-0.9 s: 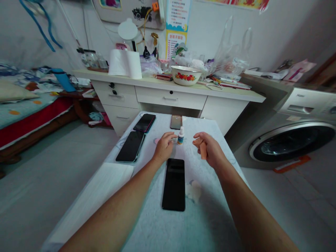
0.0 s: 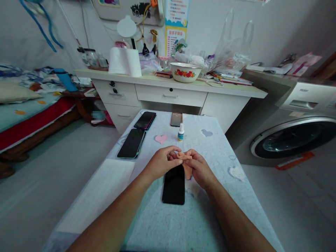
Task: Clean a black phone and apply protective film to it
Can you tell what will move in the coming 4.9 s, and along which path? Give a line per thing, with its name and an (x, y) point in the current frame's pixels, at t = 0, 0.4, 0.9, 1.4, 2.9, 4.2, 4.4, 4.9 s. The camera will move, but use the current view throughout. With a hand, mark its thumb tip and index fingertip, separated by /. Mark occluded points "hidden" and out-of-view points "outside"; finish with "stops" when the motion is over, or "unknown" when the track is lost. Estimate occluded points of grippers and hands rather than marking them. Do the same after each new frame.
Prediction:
small orange cleaning cloth: (186, 164) (185, 170) (181, 169) (181, 169) (187, 159) (175, 162) (176, 162) (173, 163)
left hand: (182, 161)/(182, 154) (179, 160)/(179, 161) (175, 159)/(175, 158) (178, 163)/(176, 158) (164, 149)/(165, 151) (162, 155)/(166, 155) stops
right hand: (186, 160)/(189, 159) (182, 158)/(184, 157) (176, 167)/(177, 161) (178, 164)/(179, 160) (184, 158)/(186, 160) (177, 162)/(174, 163) (177, 163)/(173, 163) (175, 163)/(171, 165)

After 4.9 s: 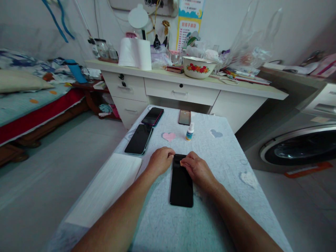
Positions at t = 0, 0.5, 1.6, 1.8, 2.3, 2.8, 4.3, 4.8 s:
small orange cleaning cloth: (182, 164) (182, 159) (179, 157) (176, 157) (175, 160) (177, 159) (176, 170) (175, 183)
right hand: (185, 164)/(181, 165) (183, 160)/(179, 160) (179, 156)/(178, 158) (177, 156)/(176, 157) (176, 160)/(173, 161) (178, 159)/(176, 159) (178, 170)/(175, 170) (179, 182)/(175, 185)

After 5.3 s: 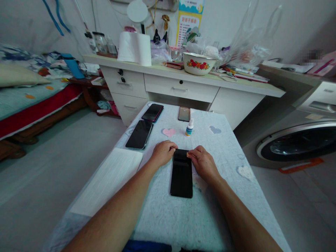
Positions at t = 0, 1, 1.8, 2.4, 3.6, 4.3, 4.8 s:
small orange cleaning cloth: (188, 155) (188, 174) (188, 160) (179, 175) hidden (187, 149) (182, 154)
left hand: (174, 150)/(178, 149) (175, 150)/(172, 157) (173, 152)/(176, 153) (173, 152)/(176, 151) (174, 153)/(177, 144) (176, 154)/(179, 146) (176, 155)/(179, 145)
right hand: (190, 156)/(187, 155) (191, 172)/(189, 177) (190, 160)/(186, 160) (183, 175)/(178, 178) (180, 148)/(178, 149) (189, 149)/(187, 149) (181, 148)/(179, 148)

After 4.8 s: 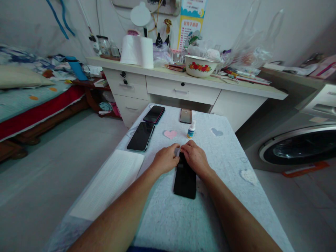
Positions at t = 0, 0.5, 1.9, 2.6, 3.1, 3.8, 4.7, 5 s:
small orange cleaning cloth: (184, 156) (179, 162) (176, 181) (192, 154) (192, 158) (182, 182) (194, 156) (194, 166)
left hand: (178, 158)/(181, 148) (175, 151)/(181, 149) (175, 151)/(183, 149) (178, 152)/(183, 150) stops
right hand: (182, 150)/(181, 151) (180, 162)/(178, 163) (179, 180)/(176, 184) (193, 153)/(191, 153) (192, 158)/(191, 158) (186, 181)/(182, 184) (197, 157)/(193, 157) (198, 167)/(194, 167)

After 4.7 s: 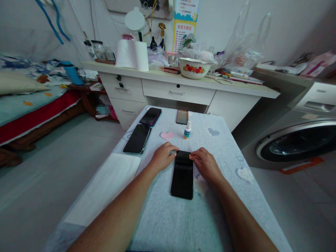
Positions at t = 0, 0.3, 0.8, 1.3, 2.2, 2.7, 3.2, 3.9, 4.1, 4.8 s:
small orange cleaning cloth: (191, 157) (190, 166) (190, 189) (190, 172) (189, 187) (189, 163) (189, 154) hidden hidden (176, 154)
left hand: (175, 154)/(180, 150) (175, 154)/(180, 151) (175, 154)/(180, 151) (175, 154)/(180, 151) (175, 154)/(180, 151) (175, 154)/(180, 151) (174, 154)/(179, 148) (174, 153)/(176, 144) stops
right hand: (193, 157)/(190, 157) (194, 167)/(190, 168) (194, 188)/(192, 193) (193, 171)/(190, 172) (190, 185)/(189, 189) (191, 163)/(189, 163) (190, 153)/(189, 154) (179, 150)/(177, 151) (179, 150)/(178, 151) (176, 154)/(175, 155)

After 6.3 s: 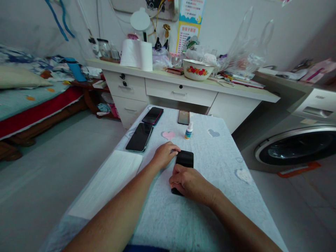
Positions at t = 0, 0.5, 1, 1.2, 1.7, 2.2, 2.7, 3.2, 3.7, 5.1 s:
small orange cleaning cloth: (176, 166) (176, 168) (189, 153) (190, 152) (181, 155) (191, 154) (183, 172) (185, 164) (193, 154) (190, 194)
right hand: (175, 184)/(175, 189) (178, 169)/(175, 170) (190, 153)/(187, 153) (191, 152)/(188, 152) (183, 154)/(180, 154) (192, 153)/(190, 153) (186, 171)/(182, 173) (187, 164)/(183, 164) (195, 153)/(192, 153) (193, 191)/(191, 196)

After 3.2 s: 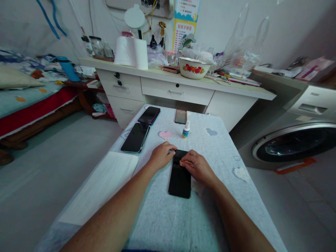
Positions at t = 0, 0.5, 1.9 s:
small orange cleaning cloth: (182, 164) (190, 154) (187, 195)
left hand: (174, 153)/(178, 150) (173, 153)/(175, 151) (174, 155)/(173, 156)
right hand: (184, 164)/(180, 164) (192, 152)/(190, 153) (190, 192)/(188, 197)

